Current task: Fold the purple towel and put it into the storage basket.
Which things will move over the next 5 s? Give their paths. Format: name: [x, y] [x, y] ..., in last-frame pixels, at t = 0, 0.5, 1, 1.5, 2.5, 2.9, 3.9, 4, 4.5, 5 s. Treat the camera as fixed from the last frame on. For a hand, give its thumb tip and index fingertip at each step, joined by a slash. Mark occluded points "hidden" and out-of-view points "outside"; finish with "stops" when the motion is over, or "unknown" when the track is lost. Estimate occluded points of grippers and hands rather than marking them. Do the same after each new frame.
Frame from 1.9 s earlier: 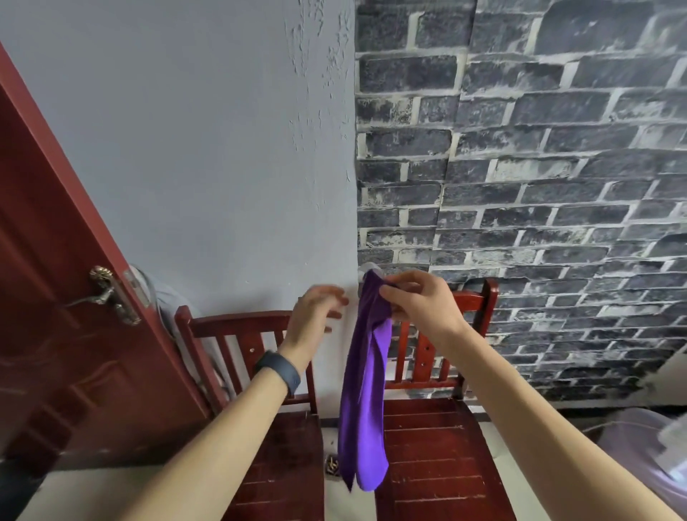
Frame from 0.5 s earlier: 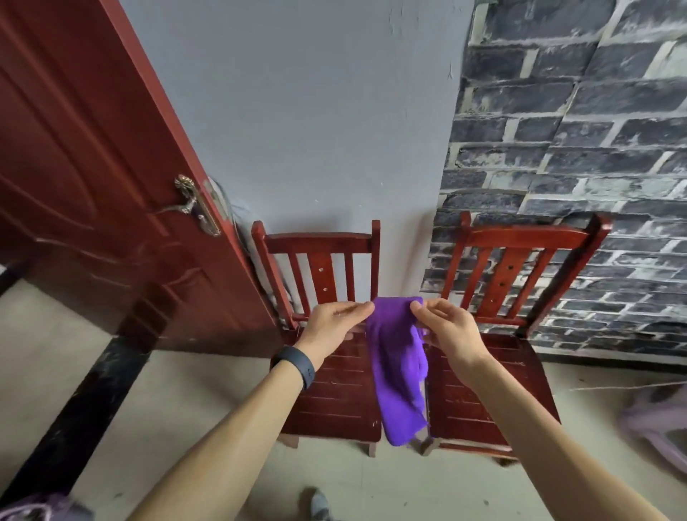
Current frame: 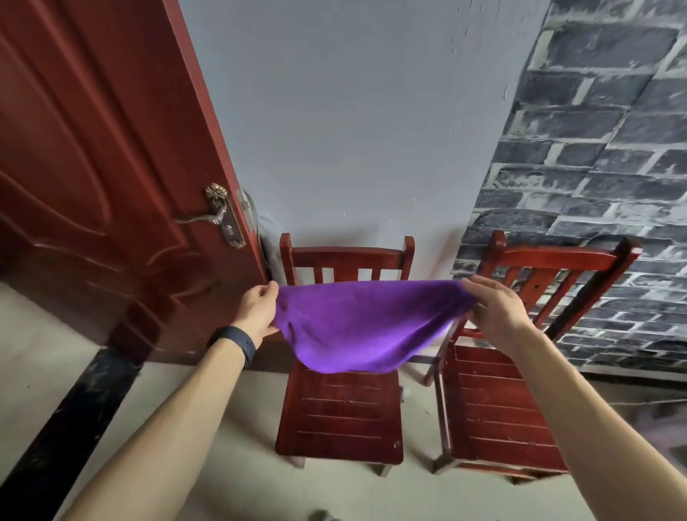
purple towel: [365, 324] [334, 346] [337, 382] [337, 429] [345, 380] [345, 381] [343, 376] stops
left hand: [276, 282]/[283, 291] [270, 317]/[264, 304] [264, 378]/[268, 364] [261, 409]/[245, 414] [293, 402]/[287, 400] [302, 409]/[301, 420] [296, 405]/[294, 406] [299, 403]/[297, 403] [290, 396]/[287, 397] [279, 378]/[279, 382]
right hand: [460, 287]/[463, 280] [431, 304]/[435, 304] [425, 377]/[415, 361] [424, 422]/[421, 424] [386, 420]/[398, 424] [393, 430]/[394, 432] [385, 424]/[392, 427] [385, 426]/[392, 428] [388, 414]/[390, 417] [405, 397]/[411, 397]

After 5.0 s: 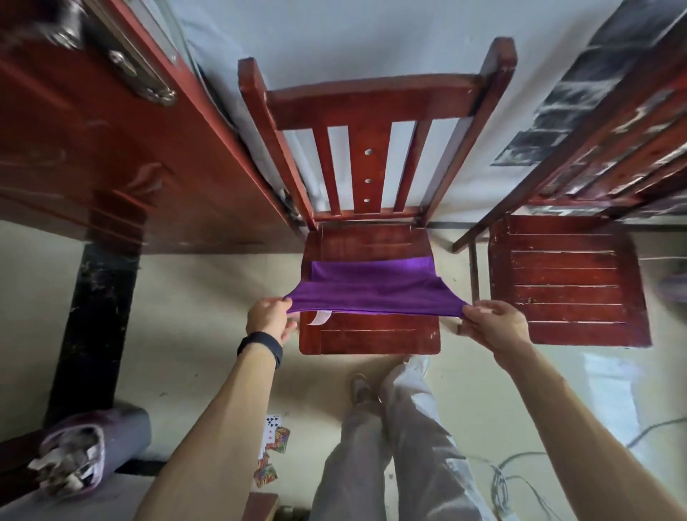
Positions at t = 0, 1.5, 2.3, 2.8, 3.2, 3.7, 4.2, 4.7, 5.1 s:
purple towel: [374, 287] [374, 307] [376, 258] [373, 322] [371, 311] stops
left hand: [289, 300]/[290, 306] [267, 268]/[256, 272] [273, 296]/[284, 294] [305, 360]/[305, 356] [311, 297]/[308, 297] [314, 278]/[312, 279] [312, 279]/[311, 280] [349, 306]/[336, 285] [348, 296]/[340, 273]
right hand: [463, 311]/[470, 309] [514, 286]/[504, 276] [468, 289]/[470, 283] [450, 363]/[449, 360] [432, 291]/[435, 296] [431, 275]/[431, 276] [431, 278]/[430, 278] [392, 300]/[401, 280] [400, 308]/[413, 285]

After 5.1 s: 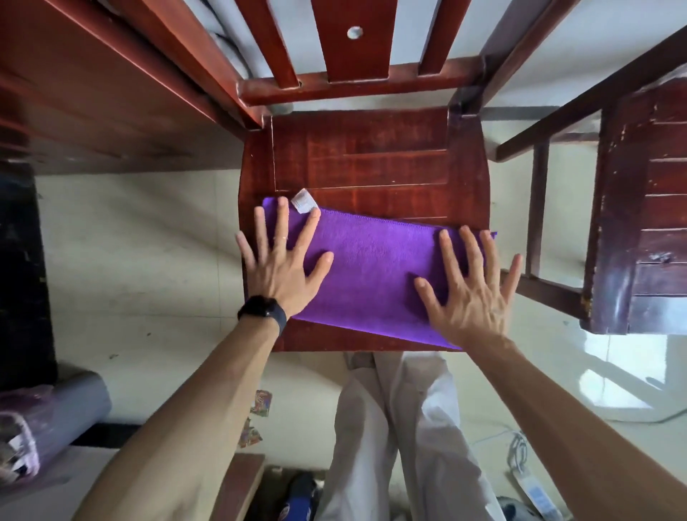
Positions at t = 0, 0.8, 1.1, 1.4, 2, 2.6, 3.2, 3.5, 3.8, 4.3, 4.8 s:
purple towel: [376, 275] [381, 228] [381, 234] [384, 289] [388, 254] [384, 238] [385, 233] [383, 234] [383, 234] [385, 235] [474, 296]
left hand: [327, 255]/[311, 212] [343, 324]/[334, 330] [338, 334]/[324, 339] [327, 382]/[310, 381] [323, 264]/[317, 264] [332, 179]/[327, 191] [333, 180]/[314, 178] [367, 234]/[359, 189] [337, 218]/[305, 185] [334, 226]/[333, 227] [390, 272]/[399, 252]
right hand: [422, 277]/[449, 234] [425, 328]/[436, 325] [430, 336]/[441, 340] [450, 395]/[462, 396] [466, 276]/[468, 267] [448, 181]/[449, 189] [448, 197]/[461, 196] [405, 231]/[423, 187] [418, 228]/[464, 193] [428, 232]/[438, 226] [565, 312]/[558, 274]

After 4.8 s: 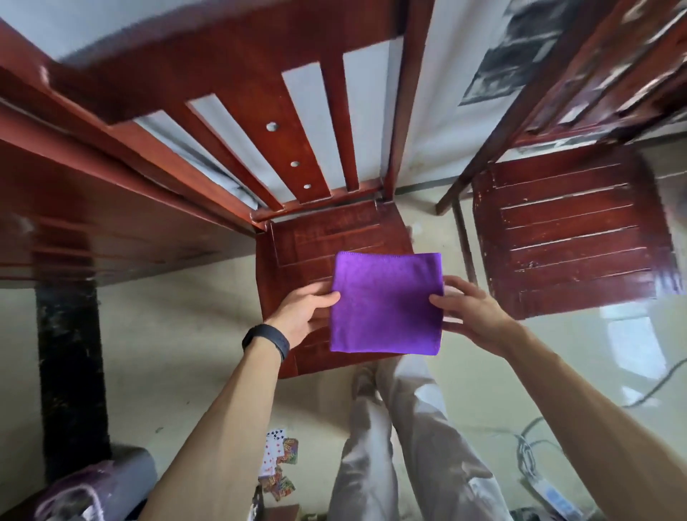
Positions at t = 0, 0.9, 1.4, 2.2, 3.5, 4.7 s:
purple towel: [386, 303] hidden hidden hidden outside outside

